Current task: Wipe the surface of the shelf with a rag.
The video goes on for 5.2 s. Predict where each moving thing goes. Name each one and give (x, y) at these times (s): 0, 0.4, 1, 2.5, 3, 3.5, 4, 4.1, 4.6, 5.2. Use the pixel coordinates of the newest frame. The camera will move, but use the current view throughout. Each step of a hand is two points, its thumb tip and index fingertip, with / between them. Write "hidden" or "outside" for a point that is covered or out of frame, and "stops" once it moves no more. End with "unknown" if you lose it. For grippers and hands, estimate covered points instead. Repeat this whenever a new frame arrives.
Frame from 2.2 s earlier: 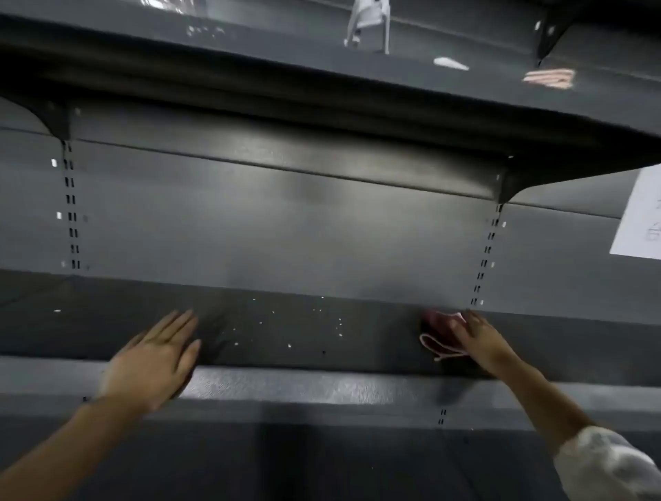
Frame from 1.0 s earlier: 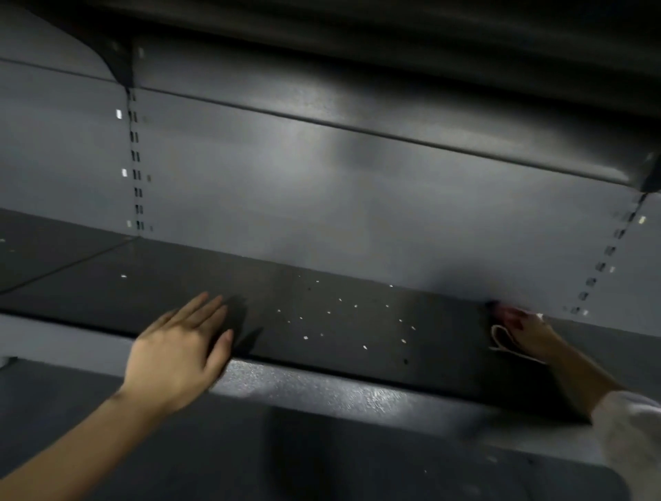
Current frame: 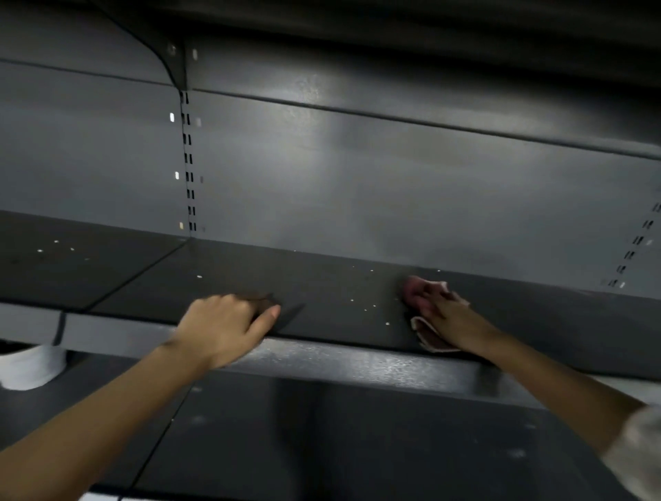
pink rag with white trim: (428, 308) (483, 303) (393, 286) (361, 271) (465, 287) (346, 271) (370, 297) (332, 291) (344, 306) (302, 275)
soil crumbs and white grit: (372, 304) (337, 296) (337, 296) (337, 296) (337, 296) (337, 296) (337, 296) (318, 300) (291, 301) (291, 301)
left hand: (281, 301)/(274, 299) (258, 322)/(252, 335) (258, 310)/(255, 329) (209, 315)/(211, 328) (193, 305)/(196, 324) (187, 306)/(190, 320) (134, 313)/(139, 321) (120, 310)/(125, 321) (87, 317)/(101, 321) (91, 313)/(96, 324)
right hand: (417, 305)/(405, 295) (487, 294)/(485, 289) (390, 277)/(378, 273) (358, 274)/(351, 269) (448, 278)/(458, 281) (345, 258)/(334, 257) (358, 300)/(362, 288) (315, 290)/(324, 283) (333, 301)/(340, 303) (296, 262)/(299, 251)

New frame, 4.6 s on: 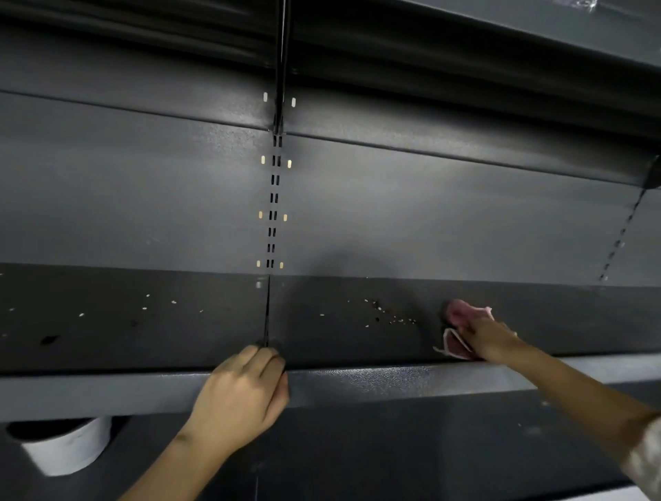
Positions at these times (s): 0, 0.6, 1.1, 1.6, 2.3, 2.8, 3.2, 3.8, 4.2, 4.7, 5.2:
pink rag with white trim: (463, 325) (415, 302) (358, 286) (392, 285) (404, 305) (302, 300) (326, 324) (344, 309) (223, 300) (315, 292) (174, 303)
soil crumbs and white grit: (386, 314) (386, 314) (386, 314) (386, 314) (386, 314) (386, 314) (386, 314) (386, 314) (209, 315) (143, 319) (164, 330)
left hand: (281, 372)/(274, 374) (281, 367)/(270, 378) (290, 355)/(275, 373) (279, 352)/(265, 368) (217, 356)/(207, 368) (173, 373)/(169, 385) (173, 377)/(169, 392) (154, 371)/(146, 389) (160, 375)/(146, 392) (125, 376)/(118, 391) (109, 375)/(105, 388)
right hand: (456, 322)/(451, 323) (412, 291)/(403, 279) (360, 291)/(351, 290) (393, 284)/(386, 281) (405, 306)/(391, 297) (302, 289)/(306, 284) (315, 336)/(310, 348) (339, 296)/(335, 290) (223, 304)/(209, 296) (308, 289)/(300, 286) (174, 291)/(153, 281)

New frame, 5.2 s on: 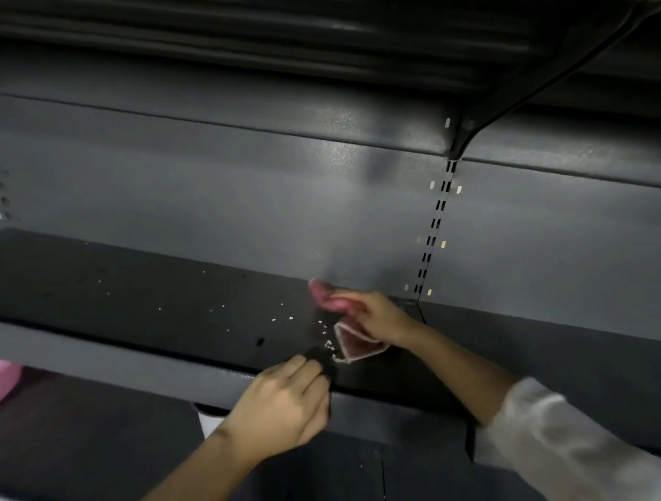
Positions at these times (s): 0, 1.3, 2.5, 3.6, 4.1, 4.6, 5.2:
pink rag with white trim: (347, 320) (357, 308) (315, 284) (276, 327) (178, 292) (230, 275) (225, 272)
soil crumbs and white grit: (328, 343) (261, 331) stops
left hand: (323, 389)/(312, 399) (174, 362)/(178, 371) (126, 339)/(119, 354) (39, 342)/(69, 334) (15, 335)/(45, 329) (19, 332)/(39, 330) outside
right hand: (349, 309)/(329, 296) (349, 311)/(348, 308) (314, 269)/(307, 262) (262, 334)/(269, 318) (171, 289)/(182, 273) (220, 278)/(219, 272) (226, 273)/(217, 271)

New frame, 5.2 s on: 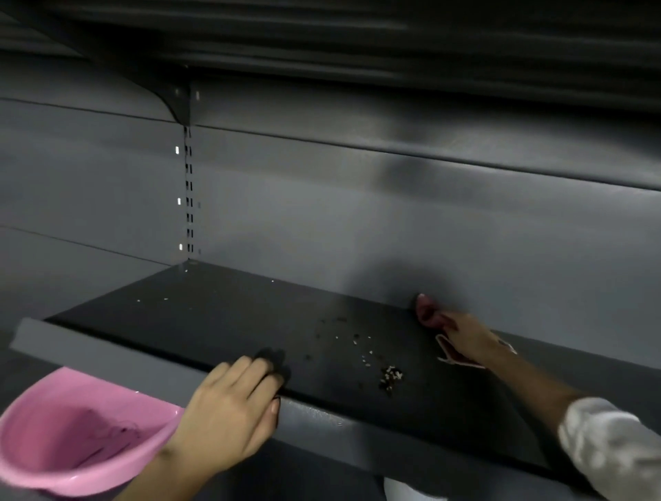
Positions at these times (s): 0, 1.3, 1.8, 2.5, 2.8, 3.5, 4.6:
pink rag with white trim: (440, 325) (374, 345) (310, 313) (296, 334) (295, 314) (261, 308) (299, 284)
soil crumbs and white grit: (387, 375) (387, 375) (387, 375) (304, 352) (234, 341) stops
left hand: (279, 384)/(282, 375) (174, 361)/(182, 364) (182, 353)/(196, 364) (152, 335)/(171, 346) (139, 337)/(151, 337) (135, 337)/(148, 338) (111, 333)/(124, 334)
right hand: (444, 327)/(425, 322) (376, 331)/(369, 323) (315, 317)/(301, 303) (288, 340)/(283, 319) (301, 301)/(287, 291) (271, 296)/(253, 284) (303, 274)/(297, 270)

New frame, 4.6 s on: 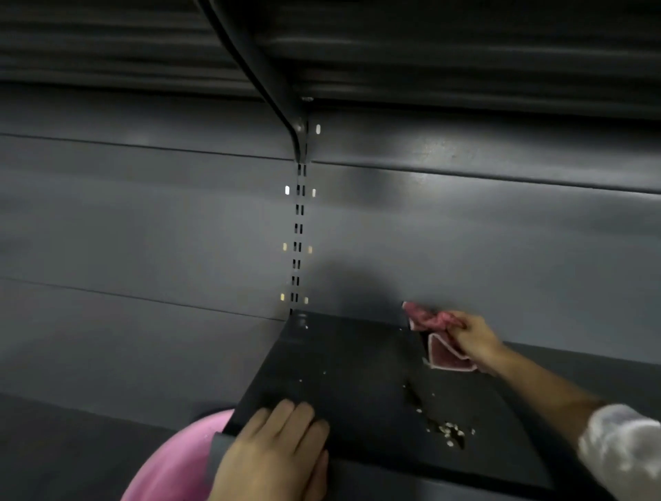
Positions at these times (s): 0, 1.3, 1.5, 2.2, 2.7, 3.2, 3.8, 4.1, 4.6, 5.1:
pink rag with white trim: (440, 333) (324, 345) (318, 352) (352, 330) (452, 345) (487, 360) (426, 400) (511, 374) (449, 406) (576, 395)
soil crumbs and white grit: (442, 426) (442, 426) (442, 426) (442, 426) (442, 426) (442, 426) (431, 440) (399, 427) stops
left hand: (320, 441)/(316, 434) (317, 419)/(318, 449) (314, 431)/(308, 448) (307, 443)/(302, 458) (312, 446)/(304, 450) (313, 446)/(305, 451) (312, 449)/(305, 455) (320, 435)/(307, 448) (313, 443)/(305, 446) (308, 443)/(310, 445)
right hand: (446, 322)/(432, 316) (328, 336)/(307, 341) (320, 338)/(293, 344) (359, 327)/(336, 323) (448, 339)/(424, 328) (483, 343)/(461, 330) (441, 416)/(408, 384) (506, 358)/(483, 335) (464, 402)/(432, 385) (571, 404)/(546, 368)

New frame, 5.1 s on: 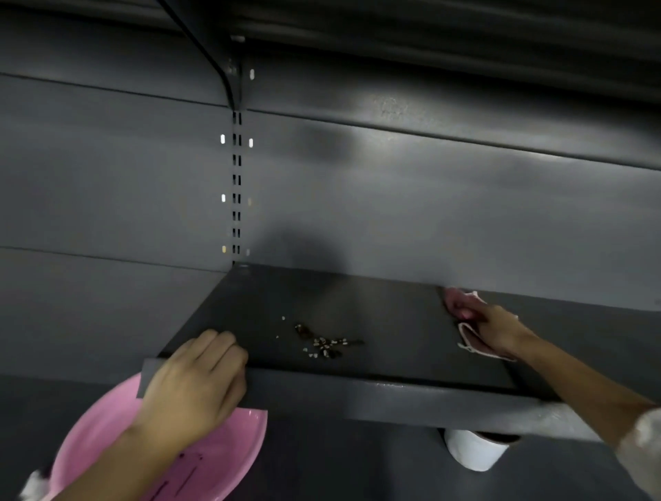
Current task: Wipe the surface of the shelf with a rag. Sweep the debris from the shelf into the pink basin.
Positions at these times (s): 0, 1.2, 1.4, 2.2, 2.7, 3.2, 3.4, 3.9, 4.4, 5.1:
pink rag with white trim: (470, 318) (300, 322) (334, 326) (344, 322) (306, 322) (290, 316) (291, 317) (224, 316) (148, 324) (225, 319)
pink plastic basin: (160, 452) (160, 452) (160, 452) (160, 452) (160, 452) (165, 447) (156, 436) (137, 427) (138, 422) (170, 429)
soil crumbs and white grit: (322, 344) (294, 354) (282, 352) (282, 352) (282, 352) (282, 352) (282, 352) (228, 348) (163, 355) (161, 458)
left hand: (237, 359)/(239, 361) (205, 356)/(197, 374) (208, 350)/(197, 369) (148, 348)/(160, 334) (89, 440)/(79, 403) (85, 447)/(91, 443) (76, 411)/(82, 408) (39, 384)/(61, 378) (45, 378)/(70, 370) (80, 378)/(99, 374)
right hand: (465, 324)/(452, 300) (318, 323)/(291, 315) (347, 308)/(318, 291) (354, 321)/(331, 292) (319, 342)/(301, 312) (306, 336)/(287, 309) (302, 337)/(291, 308) (238, 335)/(225, 308) (178, 317)/(150, 306) (245, 335)/(227, 315)

